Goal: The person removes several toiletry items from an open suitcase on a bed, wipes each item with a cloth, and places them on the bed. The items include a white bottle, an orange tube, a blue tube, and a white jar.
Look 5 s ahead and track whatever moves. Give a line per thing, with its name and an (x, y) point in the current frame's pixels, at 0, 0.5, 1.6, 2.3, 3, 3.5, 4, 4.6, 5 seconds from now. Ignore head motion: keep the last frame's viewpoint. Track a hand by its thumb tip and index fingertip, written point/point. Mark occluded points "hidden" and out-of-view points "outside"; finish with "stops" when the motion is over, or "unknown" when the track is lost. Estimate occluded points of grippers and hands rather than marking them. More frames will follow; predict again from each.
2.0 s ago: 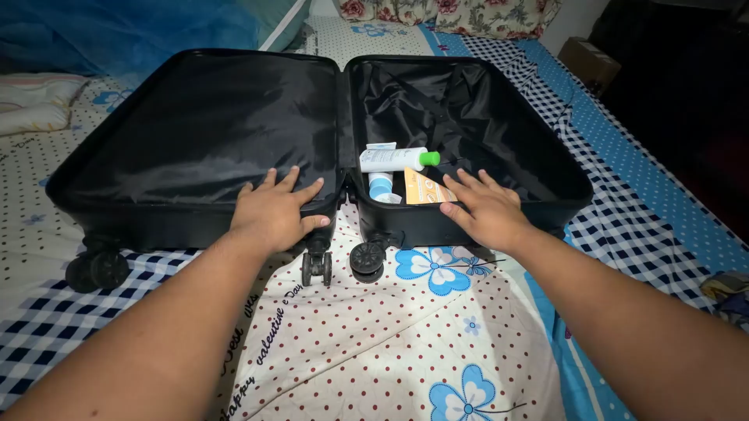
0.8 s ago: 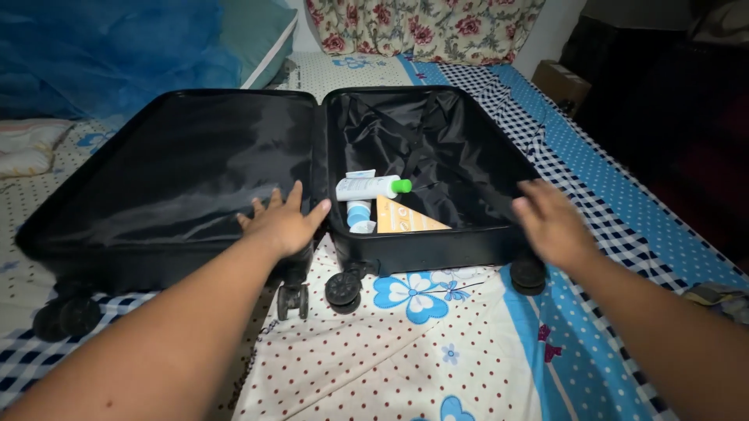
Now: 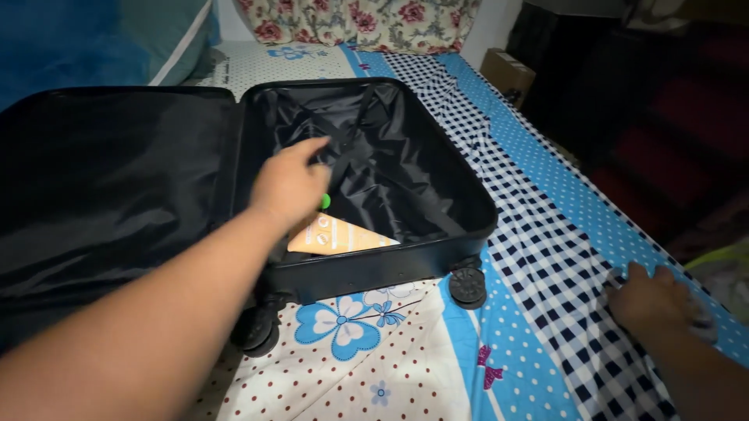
white bottle with green cap: (322, 201) (322, 201) (295, 208) (261, 152) (295, 247) (342, 288) (312, 310) (310, 302) (315, 341)
blue, grey and yellow cloth: (691, 310) (598, 290) (344, 220) (375, 191) hidden hidden hidden hidden hidden
left hand: (320, 170)/(322, 142) (473, 228)/(458, 172) (273, 221)/(296, 187) (193, 110)/(214, 115) (82, 175)/(226, 174) (206, 309)/(309, 290) (74, 251)/(300, 293) (43, 247)/(296, 286) (164, 299)/(310, 328)
right hand: (608, 290)/(640, 266) (608, 298)/(602, 285) (368, 215)/(373, 211) (412, 170)/(412, 170) (345, 304)/(333, 245) (259, 214)/(289, 182) (536, 80)/(362, 77) (462, 92)/(370, 128) (308, 204)/(266, 188)

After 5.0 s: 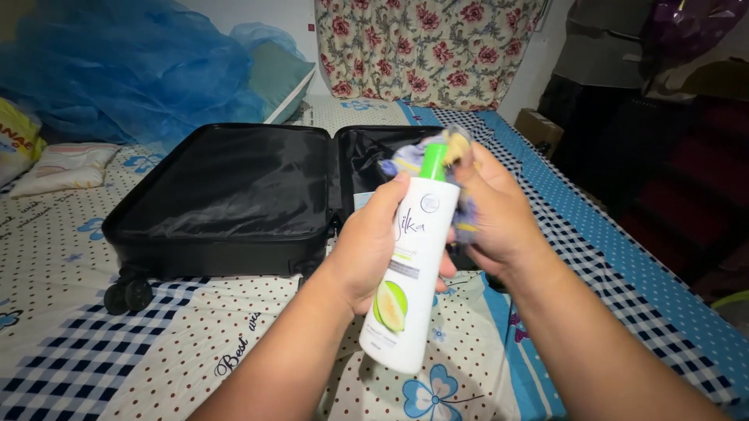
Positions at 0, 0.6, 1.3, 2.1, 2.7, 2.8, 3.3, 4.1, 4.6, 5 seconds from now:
white bottle with green cap: (413, 260) (422, 259) (417, 215) (417, 257) (407, 242) (415, 232) (424, 237) (443, 230) (425, 258) (441, 239)
blue, grey and yellow cloth: (454, 170) (473, 193) (441, 198) (459, 162) (437, 201) (454, 181) (487, 145) (465, 163) (441, 163) (492, 144)
left hand: (406, 175)/(446, 204) (410, 174)/(452, 204) (427, 203)/(412, 201) (447, 243)/(455, 237) (443, 258)/(417, 227) (454, 252)/(439, 225) (433, 219)/(448, 225) (459, 245)/(427, 248) (436, 220)/(446, 244) (439, 214)/(453, 243)
right hand: (461, 147)/(434, 148) (479, 140)/(442, 148) (425, 172)/(428, 177) (482, 120)/(450, 126) (441, 156)/(442, 145) (466, 139)/(450, 133) (524, 106)/(469, 100) (508, 126)/(466, 148) (472, 129)/(449, 133) (497, 126)/(474, 128)

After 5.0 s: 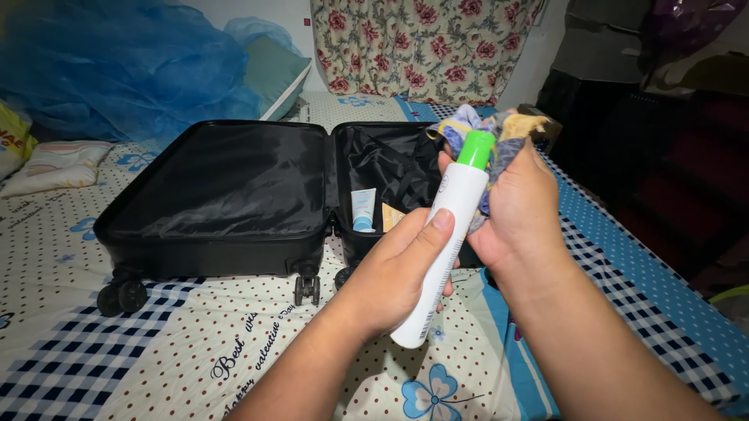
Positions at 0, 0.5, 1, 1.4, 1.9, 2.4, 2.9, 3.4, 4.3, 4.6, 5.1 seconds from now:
white bottle with green cap: (445, 240) (427, 249) (435, 242) (422, 232) (419, 249) (410, 235) (401, 221) (408, 168) (406, 190) (412, 168) (419, 177)
blue, grey and yellow cloth: (497, 140) (452, 147) (456, 150) (447, 169) (436, 186) (492, 170) (404, 174) (414, 192) (404, 162) (419, 131) (421, 156)
left hand: (443, 213)/(456, 243) (424, 209)/(449, 233) (442, 219)/(447, 235) (437, 236)/(425, 231) (422, 225)/(438, 237) (379, 197)/(438, 223) (369, 188)/(417, 196) (379, 147)/(422, 166) (397, 153)/(412, 152) (392, 152)/(409, 122) (399, 157)/(424, 132)
right hand: (503, 122)/(479, 124) (478, 126)/(447, 118) (448, 136)/(440, 126) (459, 137)/(434, 148) (473, 144)/(430, 128) (530, 130)/(490, 113) (404, 205)/(408, 171) (424, 209)/(422, 180) (427, 172)/(416, 143) (434, 149)/(427, 113) (427, 164)/(429, 135)

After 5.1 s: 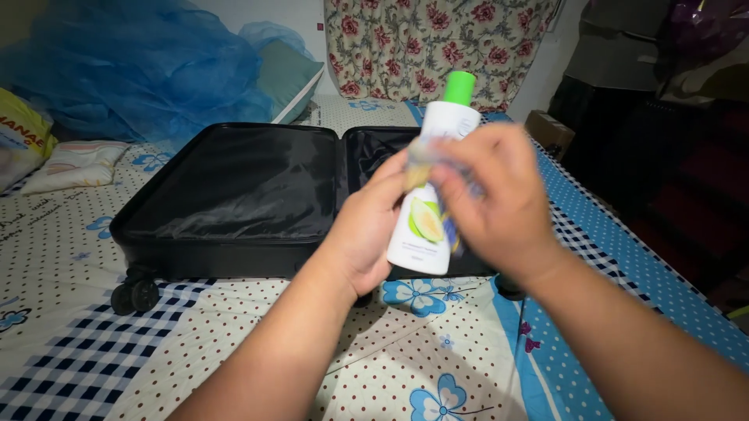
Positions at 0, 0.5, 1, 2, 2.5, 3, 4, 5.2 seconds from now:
white bottle with green cap: (431, 187) (412, 154) (399, 168) (405, 131) (432, 165) (407, 140) (426, 188) (396, 151)
blue, grey and yellow cloth: (433, 167) (416, 212) (506, 175) (391, 179) (461, 91) (406, 163) (442, 127) (391, 228)
left hand: (411, 168)/(436, 143) (382, 148)/(402, 123) (373, 155)/(416, 157) (375, 124)/(419, 132) (419, 145)/(436, 126) (389, 139)/(417, 145) (399, 160)/(432, 168) (364, 135)/(398, 124)
right hand: (439, 176)/(442, 147) (405, 223)/(409, 197) (512, 143)/(523, 120) (397, 211)/(388, 173) (459, 106)/(458, 72) (415, 179)/(402, 149) (443, 145)/(438, 114) (391, 254)/(384, 217)

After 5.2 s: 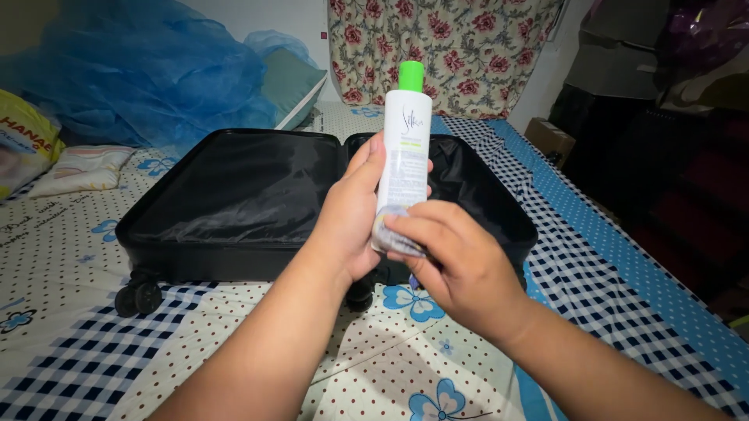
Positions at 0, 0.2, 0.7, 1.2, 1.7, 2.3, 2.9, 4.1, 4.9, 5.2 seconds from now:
white bottle with green cap: (405, 158) (411, 164) (443, 152) (493, 160) (601, 201) (619, 269) (561, 255) stops
blue, grey and yellow cloth: (398, 234) (408, 219) (435, 132) (515, 179) (611, 236) (628, 303) (583, 235) (470, 228) (448, 231) (445, 237)
orange tube with white cap: (433, 239) (433, 239) (433, 239) (433, 239) (433, 239) (433, 239) (433, 239) (419, 224) (417, 150) (402, 148)
left hand: (373, 141)/(406, 131) (382, 148)/(412, 138) (417, 135)/(432, 104) (478, 154)/(469, 135) (558, 217)/(544, 201) (607, 297)/(611, 284) (552, 241)/(550, 232) (410, 224)/(400, 210) (397, 140)/(391, 135) (386, 157)/(407, 153)
right hand: (397, 259)/(392, 223) (410, 237)/(408, 205) (442, 159)/(434, 124) (505, 191)/(515, 156) (596, 219)/(606, 200) (623, 275)/(632, 272) (569, 237)/(577, 224) (464, 232)/(467, 217) (469, 171)/(451, 175) (454, 167)/(436, 176)

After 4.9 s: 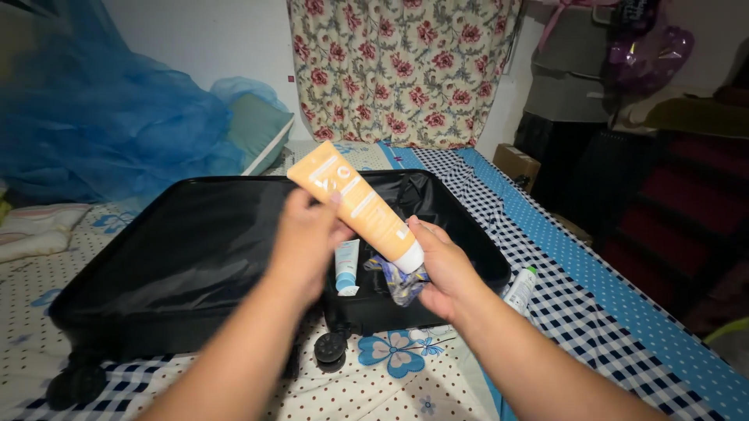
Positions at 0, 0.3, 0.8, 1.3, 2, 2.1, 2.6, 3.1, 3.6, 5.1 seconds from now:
blue, grey and yellow cloth: (400, 278) (394, 290) (365, 232) (406, 189) (445, 198) (429, 195) (405, 216) (413, 228) (396, 224) (392, 236)
orange tube with white cap: (357, 206) (334, 213) (350, 211) (380, 225) (378, 257) (372, 260) (370, 275) (365, 280) (365, 281) (364, 271)
left hand: (339, 195)/(335, 188) (325, 217)/(348, 208) (324, 210)/(360, 205) (347, 218)/(389, 227) (350, 237)/(397, 240) (348, 237)/(386, 239) (354, 246)/(382, 263) (351, 253)/(379, 269) (346, 251)/(379, 261) (329, 243)/(375, 248)
right hand: (414, 217)/(399, 220) (394, 220)/(380, 227) (374, 259)/(363, 216) (410, 220)/(402, 185) (433, 183)/(434, 151) (416, 204)/(415, 171) (416, 238)/(405, 204) (429, 238)/(404, 203) (388, 230)/(385, 196) (399, 248)/(392, 217)

